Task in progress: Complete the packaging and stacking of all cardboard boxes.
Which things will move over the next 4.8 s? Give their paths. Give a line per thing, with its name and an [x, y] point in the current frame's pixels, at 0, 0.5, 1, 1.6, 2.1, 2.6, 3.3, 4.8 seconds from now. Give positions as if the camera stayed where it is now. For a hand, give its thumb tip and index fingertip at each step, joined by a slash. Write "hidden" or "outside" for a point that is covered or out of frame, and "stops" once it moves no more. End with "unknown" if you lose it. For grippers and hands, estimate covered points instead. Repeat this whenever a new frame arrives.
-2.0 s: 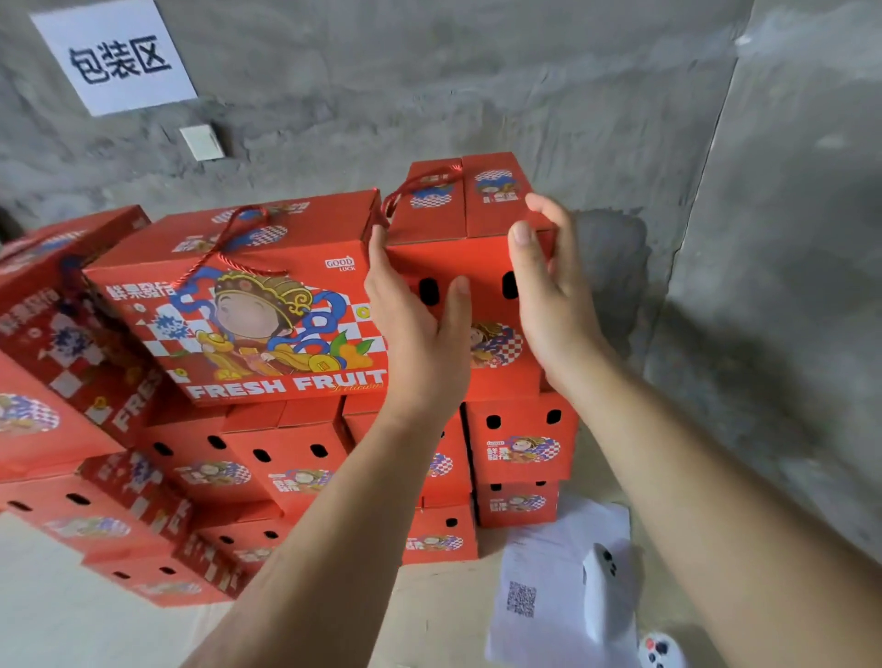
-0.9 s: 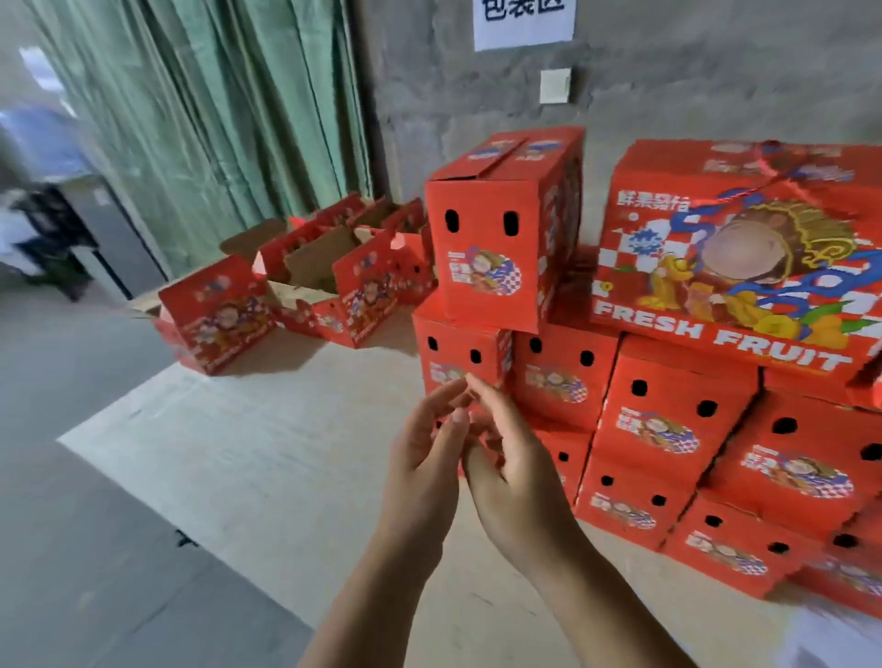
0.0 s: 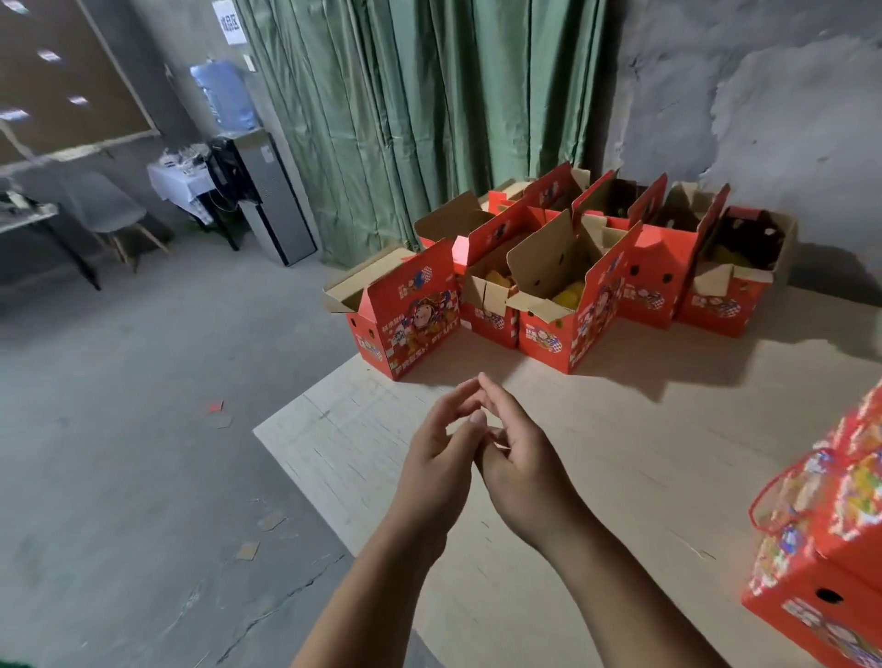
red fruit gift box: [402, 311] [402, 311] [398, 302] [418, 365] [618, 597] outside outside outside
left hand: [478, 409]/[487, 378] [401, 311]/[395, 292] [391, 320]/[387, 315] [431, 395]/[433, 398] outside outside/[822, 661] outside outside
right hand: [473, 421]/[481, 369] [401, 330]/[419, 294] [363, 319]/[388, 291] [418, 371]/[454, 358] outside outside outside outside

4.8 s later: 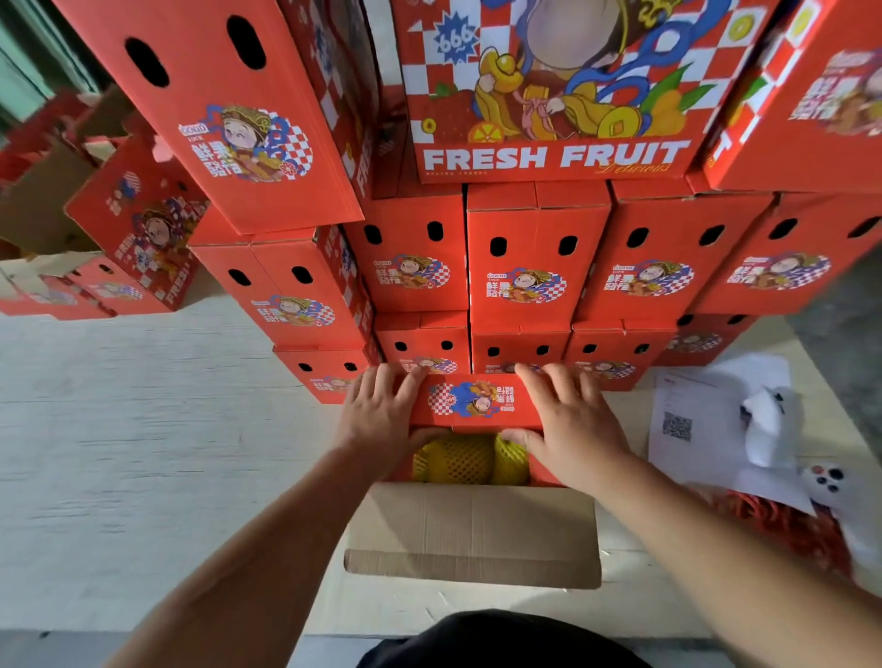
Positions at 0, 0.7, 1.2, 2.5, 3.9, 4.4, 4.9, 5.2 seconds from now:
red fruit gift box: [473, 461] [474, 466] [472, 448] [475, 445] [477, 446] [475, 429] [488, 451] [485, 448]
left hand: [450, 426]/[415, 367] [346, 464]/[353, 421] [380, 428]/[349, 398] [447, 484]/[443, 421] [336, 377]/[371, 374] [341, 384]/[347, 374] [421, 388]/[392, 386] [418, 389]/[399, 364]
right hand: [504, 430]/[526, 365] [585, 448]/[563, 405] [550, 432]/[579, 398] [490, 421]/[523, 378] [463, 319]/[474, 358] [442, 273]/[428, 323] [521, 402]/[544, 374] [502, 397]/[521, 373]

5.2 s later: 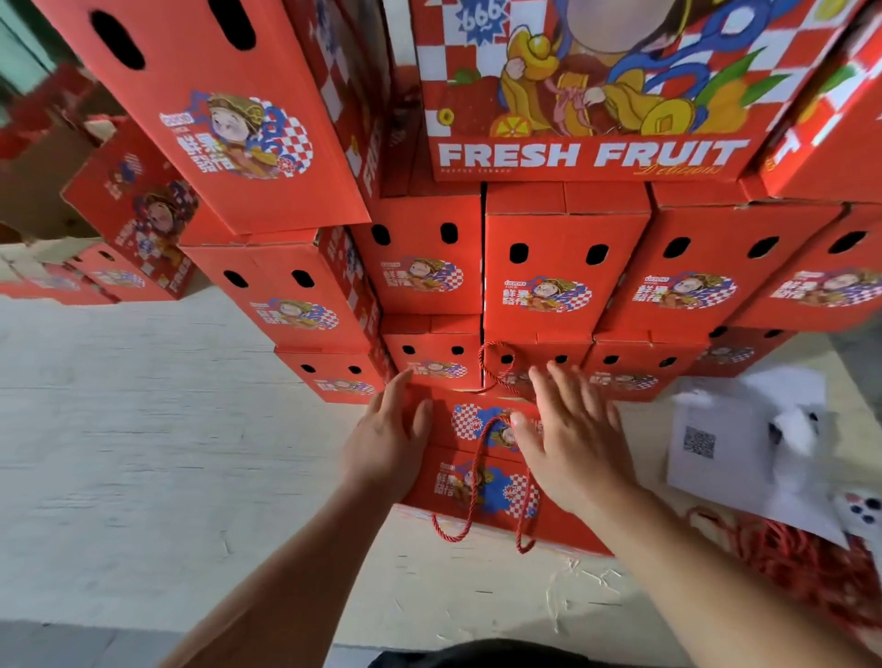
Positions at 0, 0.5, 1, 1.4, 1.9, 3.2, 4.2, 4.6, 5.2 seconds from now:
red fruit gift box: [496, 466] [496, 478] [449, 517] [433, 528] [189, 583] [17, 412] [213, 280] [207, 279] [204, 277]
red fruit gift box: [110, 213] [110, 213] [110, 213] [110, 213] [110, 213] [110, 213] [110, 213] [114, 214] [146, 240]
left hand: [426, 400]/[407, 370] [422, 404]/[408, 384] [344, 490]/[358, 526] [337, 457]/[338, 494] [239, 481]/[287, 462] [65, 397]/[103, 374] [212, 330]/[223, 291] [66, 236]/[55, 220] [115, 278]/[113, 278]
right hand: [516, 414]/[536, 385] [557, 450]/[594, 401] [552, 422]/[570, 409] [517, 503]/[522, 521] [217, 439]/[215, 458] outside/[22, 292] [220, 340]/[223, 266] [208, 344]/[231, 268] [205, 343]/[228, 269]

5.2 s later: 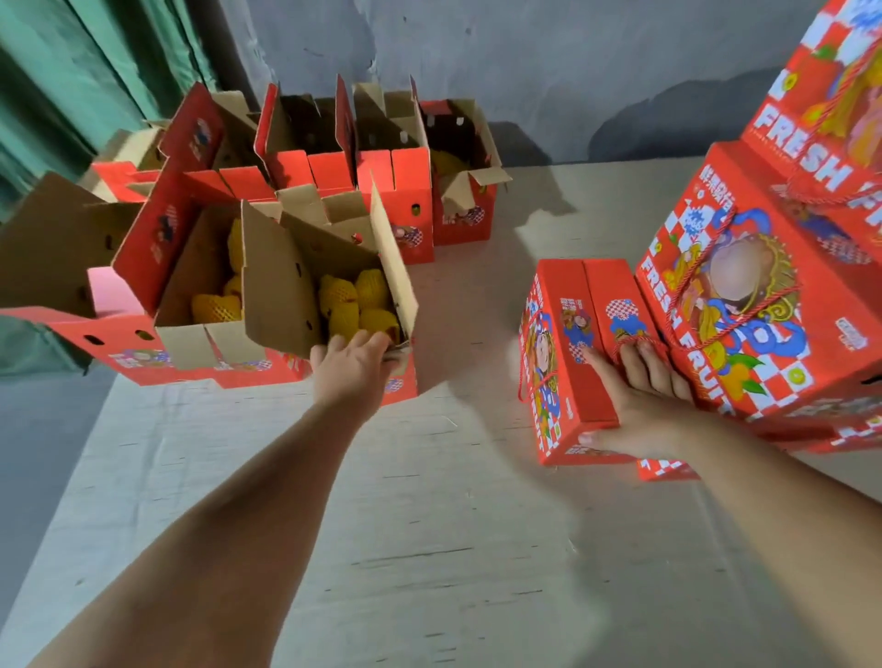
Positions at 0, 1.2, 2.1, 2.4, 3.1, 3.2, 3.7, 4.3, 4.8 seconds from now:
red fruit gift box: [586, 355] [659, 425] stops
red fruit gift box: [338, 300] [626, 528] [849, 556] outside outside outside [880, 570] [875, 568] [869, 566]
left hand: [395, 358]/[380, 358] outside outside/[876, 523] outside outside outside outside outside outside
right hand: [575, 436]/[589, 342] [772, 530]/[765, 527] outside outside outside outside outside outside outside

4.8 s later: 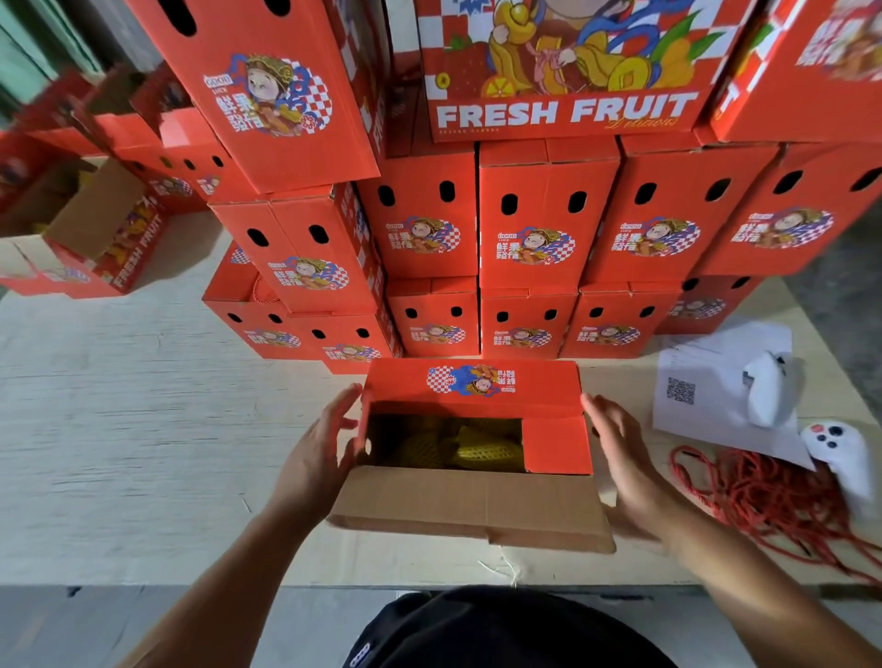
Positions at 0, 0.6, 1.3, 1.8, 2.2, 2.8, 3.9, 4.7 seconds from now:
red fruit gift box: [475, 443] [466, 427] [461, 444] [467, 438] [466, 441] [474, 438] [476, 444] [475, 426]
left hand: [361, 453]/[359, 393] [335, 376]/[362, 400] [413, 391]/[419, 385] [416, 380]/[356, 320] [361, 344]/[366, 364] [421, 398]/[412, 362] [434, 394]/[411, 335] [468, 499]/[446, 404]
right hand: [580, 406]/[571, 410] [576, 395]/[556, 396] [509, 458]/[509, 410] [553, 348]/[569, 350] [556, 336]/[569, 363] [523, 423]/[529, 359] [609, 478]/[561, 404] [515, 483]/[544, 402]

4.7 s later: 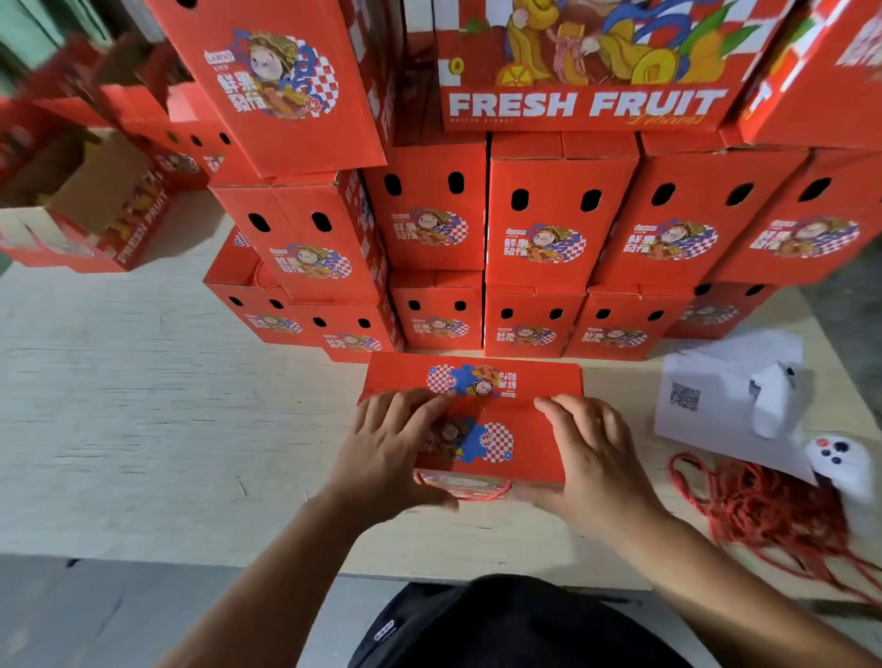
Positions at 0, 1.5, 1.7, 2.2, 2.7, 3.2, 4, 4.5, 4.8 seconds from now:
red fruit gift box: [473, 424] [483, 424] [476, 422] [475, 421] [472, 420] [471, 419] [469, 401] [456, 368] [420, 217]
left hand: [462, 497]/[445, 400] [416, 416]/[426, 434] [414, 407]/[385, 412] [383, 397]/[373, 385] [419, 383]/[403, 381] [418, 388]/[407, 385] [340, 322]/[347, 313] [372, 331]/[363, 295] [280, 293]/[287, 241]
right hand: [510, 484]/[545, 403] [508, 419]/[499, 401] [493, 406]/[490, 404] [483, 429]/[485, 423] [469, 444]/[470, 420] [462, 448]/[470, 421] [448, 270]/[470, 307] [414, 78]/[437, 118] unknown

